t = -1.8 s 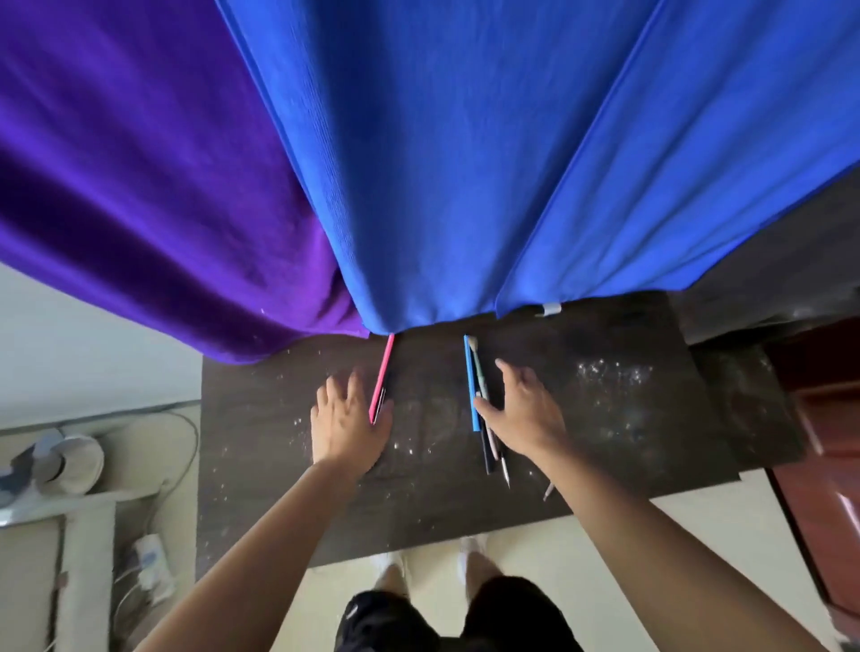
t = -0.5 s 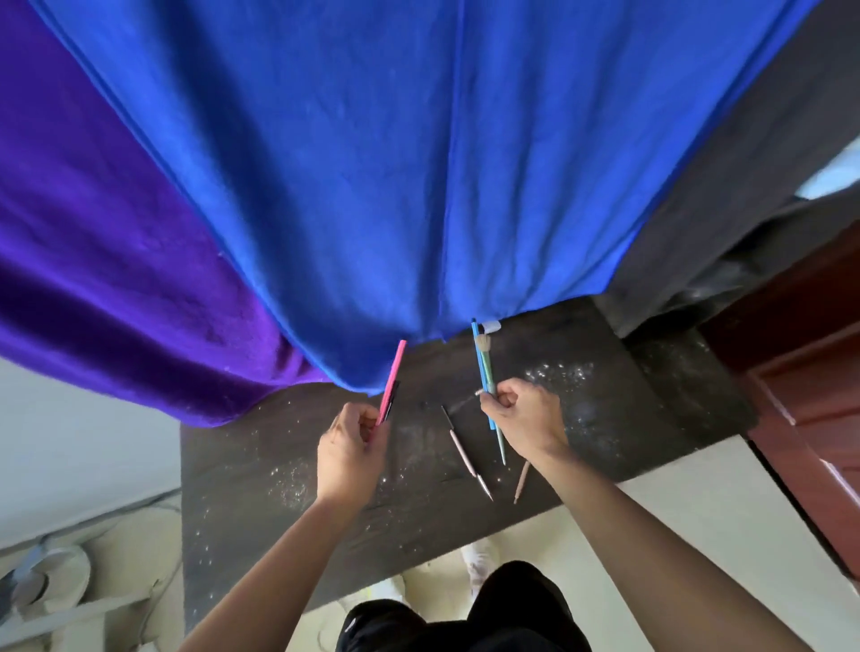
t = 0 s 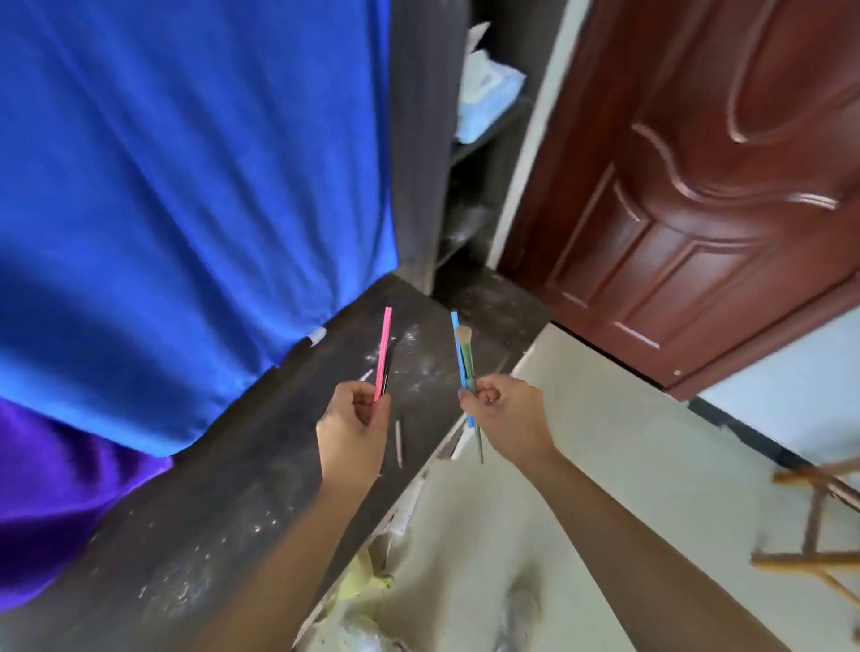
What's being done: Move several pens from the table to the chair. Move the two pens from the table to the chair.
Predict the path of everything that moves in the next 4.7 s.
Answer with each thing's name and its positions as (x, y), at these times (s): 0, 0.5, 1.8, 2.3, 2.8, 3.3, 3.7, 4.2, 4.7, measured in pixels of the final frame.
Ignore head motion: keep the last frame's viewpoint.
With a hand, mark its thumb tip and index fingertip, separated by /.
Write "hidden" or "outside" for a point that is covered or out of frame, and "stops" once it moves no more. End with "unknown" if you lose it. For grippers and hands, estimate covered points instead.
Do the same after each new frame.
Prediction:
pink pen and thin black pen bunch: (383, 358) (798, 382) outside outside outside outside outside hidden hidden
blue pen and green brush bunch: (465, 374) outside outside outside outside outside outside hidden hidden
left hand: (382, 399)/(374, 397) (792, 427)/(799, 428) outside outside outside outside outside outside outside
right hand: (461, 393)/(468, 402) outside outside outside outside outside outside outside outside

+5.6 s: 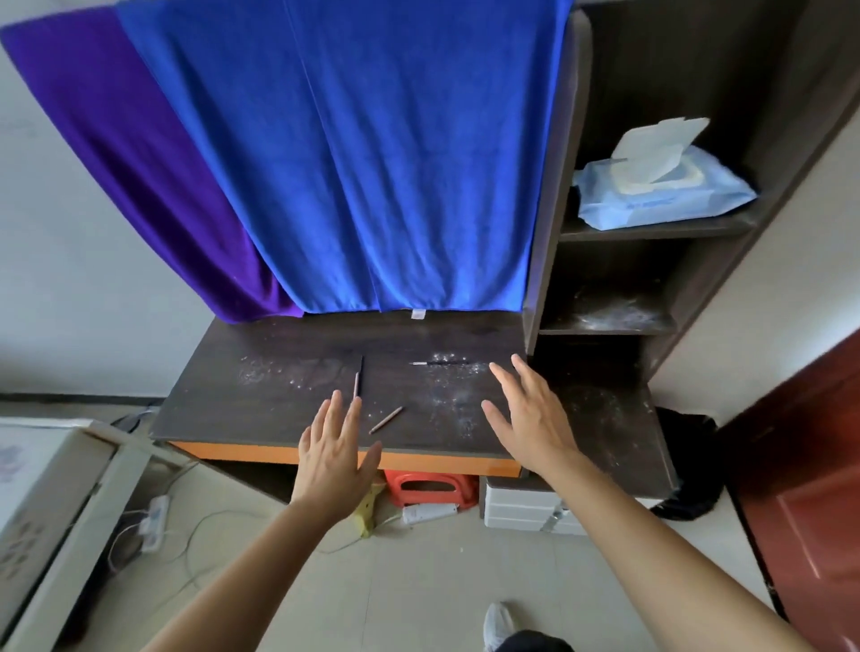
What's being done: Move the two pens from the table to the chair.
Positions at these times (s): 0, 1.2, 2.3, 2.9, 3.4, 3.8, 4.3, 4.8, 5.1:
thin pink and black liner pen: (357, 382) (368, 387) (324, 389) (398, 303) (536, 582) hidden hidden hidden hidden
black brush pen with silver tip: (441, 363) (427, 371) (393, 415) (490, 322) outside hidden hidden hidden hidden
short brown pencil: (387, 419) (387, 419) (387, 414) (482, 315) outside hidden hidden hidden hidden
left hand: (378, 441)/(354, 396) (363, 388)/(358, 390) (322, 396)/(321, 400) (397, 306)/(393, 305) (544, 588)/(539, 584) unknown
right hand: (487, 402)/(497, 364) (420, 370)/(425, 373) (386, 414)/(391, 414) (477, 324)/(483, 323) outside unknown

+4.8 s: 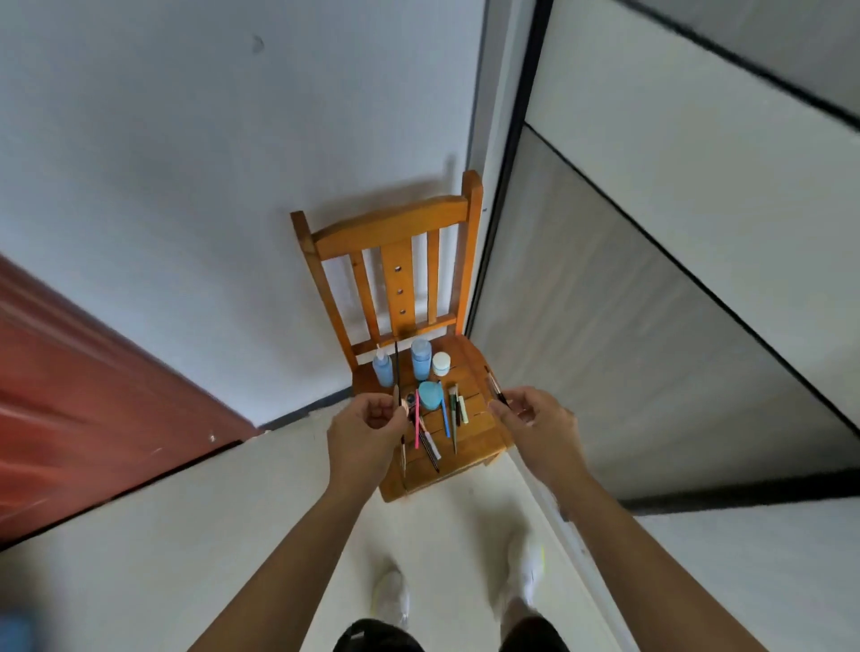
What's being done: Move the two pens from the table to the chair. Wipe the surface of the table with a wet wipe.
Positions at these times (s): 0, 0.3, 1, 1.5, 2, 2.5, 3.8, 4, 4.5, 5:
thin pink and black liner pen: (400, 406) (424, 391) (414, 447) (412, 436) (412, 436) hidden hidden hidden hidden hidden
black brush pen with silver tip: (500, 395) (491, 366) (450, 418) (446, 419) hidden hidden hidden hidden hidden hidden
short brown pencil: (493, 384) (472, 401) (448, 419) (444, 424) hidden hidden hidden hidden hidden hidden
left hand: (405, 408)/(398, 407) (430, 391)/(423, 393) (413, 445)/(409, 445) (411, 440)/(389, 435) (355, 363)/(322, 341) outside unknown
right hand: (493, 401)/(497, 404) (487, 374)/(491, 373) (450, 416)/(453, 415) (462, 419)/(465, 414) (445, 311)/(449, 275) (67, 407)/(29, 299) unknown

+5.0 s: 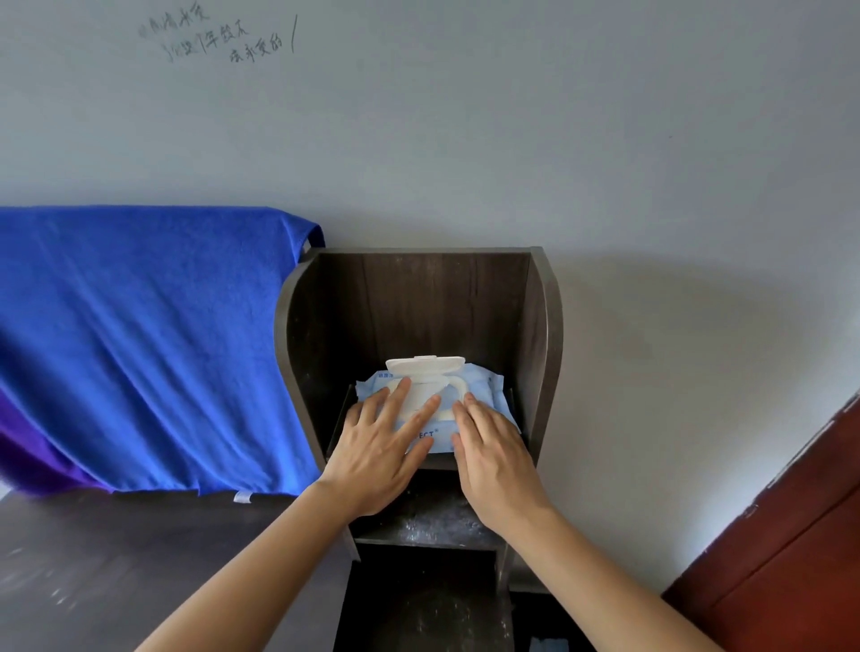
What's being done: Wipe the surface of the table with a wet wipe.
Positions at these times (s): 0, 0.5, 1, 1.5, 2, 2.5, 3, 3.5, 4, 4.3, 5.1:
white wet wipe: hidden hidden hidden hidden hidden hidden hidden (424, 388) (419, 389) (422, 384) (449, 479)
left hand: (426, 436)/(430, 392) (429, 436)/(420, 405) (407, 421)/(392, 398) (414, 440)/(389, 401) (407, 453)/(388, 407) (393, 423)/(390, 410) (394, 426)/(389, 409) (396, 422)/(389, 404) (396, 422)/(389, 402) (395, 421)/(388, 402) (369, 494)/(357, 464)
right hand: (455, 436)/(460, 405) (457, 440)/(461, 408) (457, 440)/(462, 408) (449, 429)/(456, 401) (433, 395)/(430, 386) (421, 396)/(425, 394) (418, 392)/(424, 391) (438, 377)/(439, 382) (425, 383)/(428, 382) (435, 373)/(430, 373) (454, 395)/(453, 401)

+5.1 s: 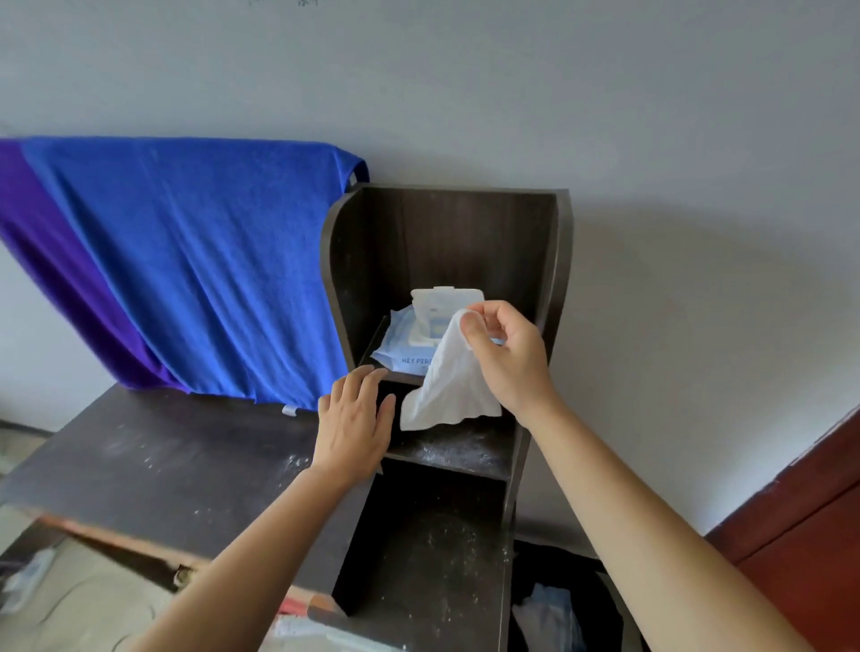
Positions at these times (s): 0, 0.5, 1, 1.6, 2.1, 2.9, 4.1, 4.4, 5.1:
white wet wipe: (451, 380) (359, 414) (249, 492) (298, 529) (336, 492) (285, 498) (301, 471) (308, 562) (247, 495)
left hand: (389, 399)/(381, 375) (311, 425)/(306, 401) (195, 473)/(199, 453) (216, 513)/(219, 499) (243, 492)/(248, 473) (238, 484)/(248, 469) (235, 485)/(248, 467) (235, 485)/(247, 468) (185, 487)/(196, 465)
right hand: (464, 311)/(462, 315) (378, 353)/(375, 355) (276, 448)/(263, 446) (286, 537)/(296, 514) (305, 500)/(330, 475) (256, 510)/(280, 484) (271, 483)/(295, 460) (273, 572)/(307, 543) (211, 509)/(239, 481)

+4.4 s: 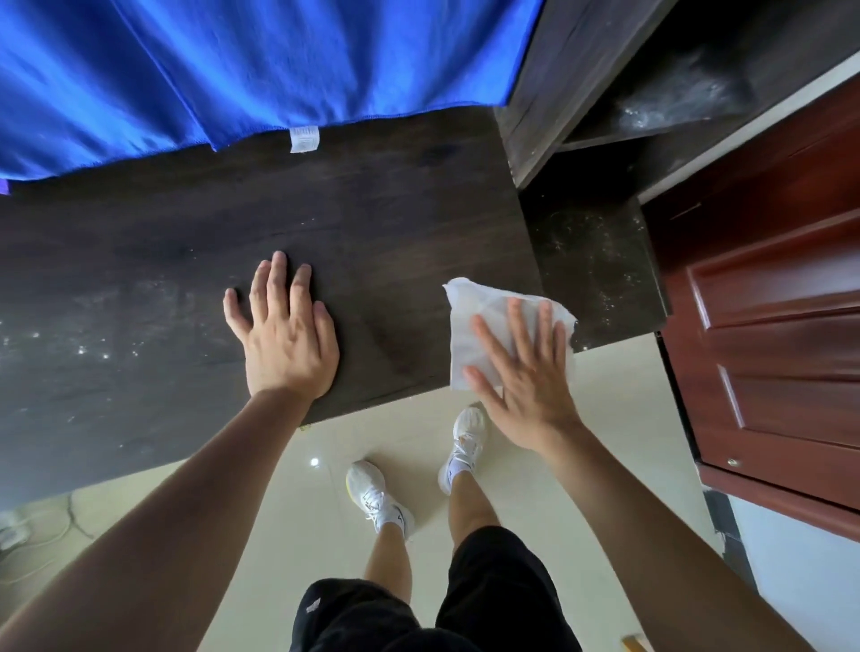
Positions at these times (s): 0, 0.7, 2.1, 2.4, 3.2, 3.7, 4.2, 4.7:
white wet wipe: (508, 337) (340, 306) (263, 214) (193, 270) (207, 387) (116, 407) (386, 338) (80, 431)
left hand: (315, 303)/(298, 271) (224, 348)/(198, 308) (131, 365)/(89, 333) outside outside outside outside outside
right hand: (469, 369)/(478, 318) (302, 352)/(302, 296) (219, 262)/(225, 205) (158, 326)/(144, 269) (165, 435)/(178, 370) (48, 457)/(84, 388) (325, 332)/(395, 305) (38, 492)/(33, 425)

